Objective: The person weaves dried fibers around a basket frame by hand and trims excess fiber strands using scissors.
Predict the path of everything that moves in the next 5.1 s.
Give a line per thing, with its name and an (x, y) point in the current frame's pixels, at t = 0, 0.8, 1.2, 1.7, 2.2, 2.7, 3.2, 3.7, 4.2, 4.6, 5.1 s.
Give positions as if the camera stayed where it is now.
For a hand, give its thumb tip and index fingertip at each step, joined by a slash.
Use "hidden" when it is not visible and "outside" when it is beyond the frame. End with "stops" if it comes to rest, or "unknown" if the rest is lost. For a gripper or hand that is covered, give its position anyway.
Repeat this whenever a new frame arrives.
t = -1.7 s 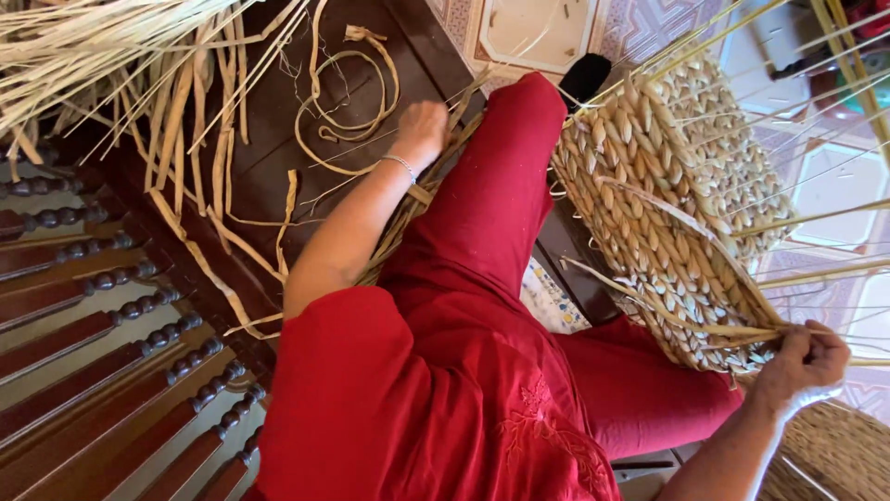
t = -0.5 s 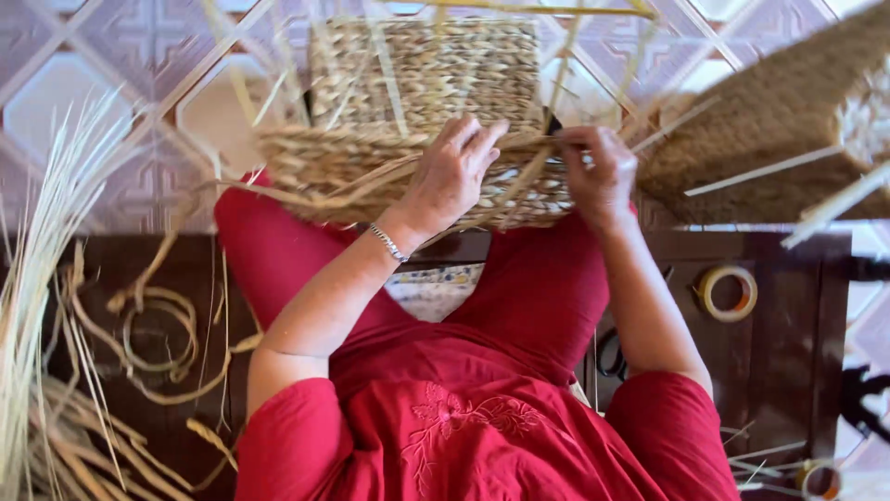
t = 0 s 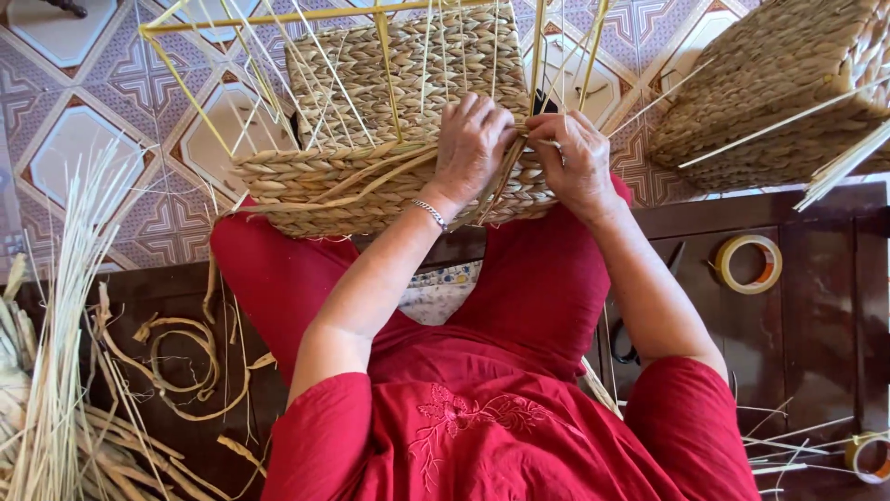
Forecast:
partly woven basket with yellow frame: (403, 156) (387, 145) (393, 157) (390, 152) (398, 149) stops
long curved dried fiber strand: (355, 192) (309, 212) (311, 221) (280, 244) (278, 237) (254, 199) (275, 250) (295, 248) (296, 248) (293, 225) (301, 251)
left hand: (514, 128)/(508, 123) (470, 130)/(467, 105) (473, 118)/(473, 120) (431, 149)/(425, 104) (415, 156)/(412, 151) (413, 135)/(412, 121) (457, 107)/(450, 70) (444, 178)/(440, 143) (394, 157)/(389, 152) (406, 181)/(405, 174) (435, 128)/(431, 103)
right hand: (533, 139)/(537, 136) (492, 128)/(486, 113) (499, 124)/(498, 111) (485, 132)/(481, 129) (487, 111)/(488, 95) (470, 142)/(463, 125) (480, 125)/(471, 115) (464, 124)/(459, 122) (465, 102)/(472, 106) (457, 135)/(446, 121) (463, 125)/(464, 120)

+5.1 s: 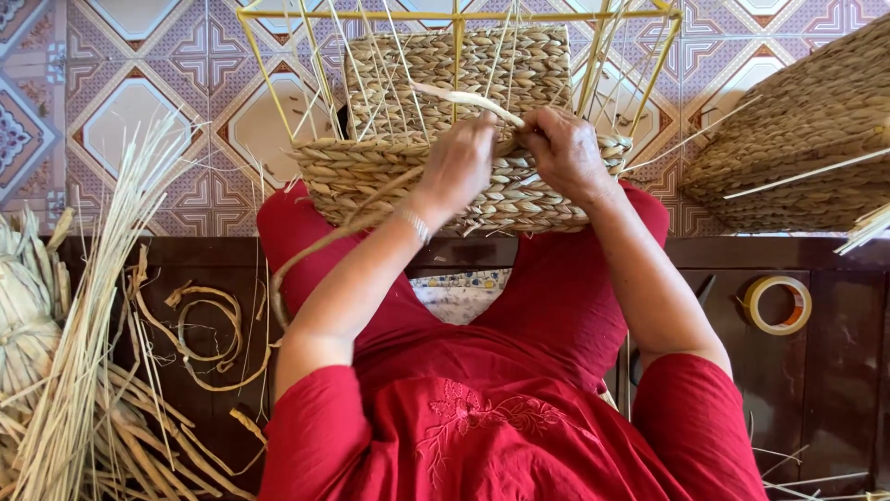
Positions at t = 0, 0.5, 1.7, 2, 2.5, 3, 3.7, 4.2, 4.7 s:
partly woven basket with yellow frame: (459, 147) (465, 143) (473, 158) (480, 156) (481, 152) (489, 148) (490, 151) (476, 152) (495, 119)
long curved dried fiber strand: (348, 225) (358, 163) (405, 273) (407, 266) (408, 262) (412, 263) (416, 264) (411, 268) (414, 234)
small bunch of dried fiber strips: hidden hidden (307, 333) (310, 335) (278, 361) (252, 354) (250, 322) (247, 313) (241, 338)
long flat dried fiber strand: hidden hidden hidden hidden hidden hidden hidden (259, 273) (92, 317)
left hand: (498, 131)/(499, 106) (492, 153)/(505, 154) (274, 283)/(261, 285) (282, 307)/(281, 300) (287, 321)/(264, 313) (243, 336)/(242, 336) (271, 283)/(246, 280) (269, 283)/(247, 275) (213, 195)/(208, 188)
right hand: (526, 131)/(528, 127) (516, 123)/(520, 111) (578, 141)/(575, 132) (592, 141)/(587, 132) (593, 140)/(590, 131) (602, 138)/(598, 129) (599, 138)/(598, 129) (577, 134)/(576, 129) (606, 105)/(599, 92)

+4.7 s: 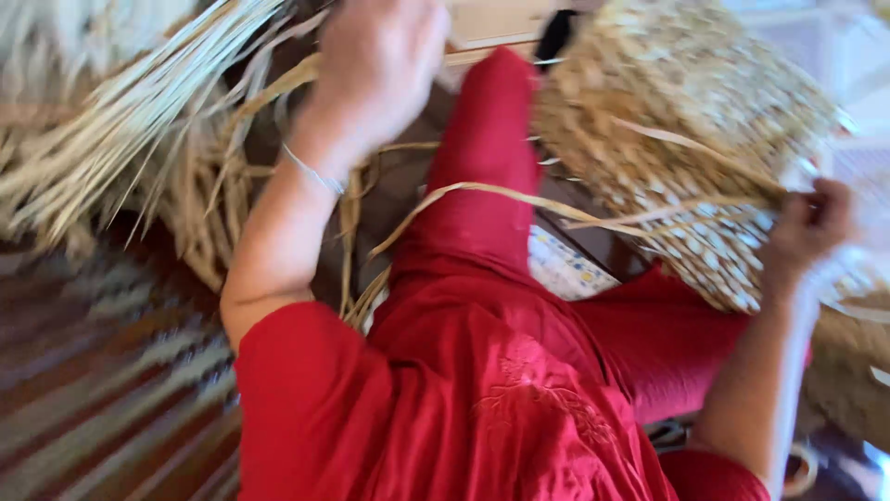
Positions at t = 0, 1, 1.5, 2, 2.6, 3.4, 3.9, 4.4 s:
partly woven basket with yellow frame: (681, 146) (681, 165) (694, 166) (672, 167) (689, 165) (680, 166) (688, 170) (664, 165)
long curved dried fiber strand: (521, 196) (596, 104) (584, 72) hidden hidden hidden hidden hidden
long flat dried fiber strand: (285, 84) (644, 225) (604, 92) outside (538, 227) (550, 114) (553, 121) (432, 83)
left hand: (472, 44)/(470, 34) (709, 195)/(721, 175) (692, 139)/(704, 130) (735, 153)/(748, 142) (668, 171)/(705, 136) (625, 197)/(626, 171) (711, 171)/(727, 165) (703, 135)/(720, 121)
right hand: (801, 208)/(808, 192) (755, 180)/(783, 178) (730, 191)/(739, 173) (731, 193)/(735, 189) (722, 170)/(719, 166) (724, 155)/(720, 150) (725, 169)/(751, 150) (693, 159)/(689, 159)

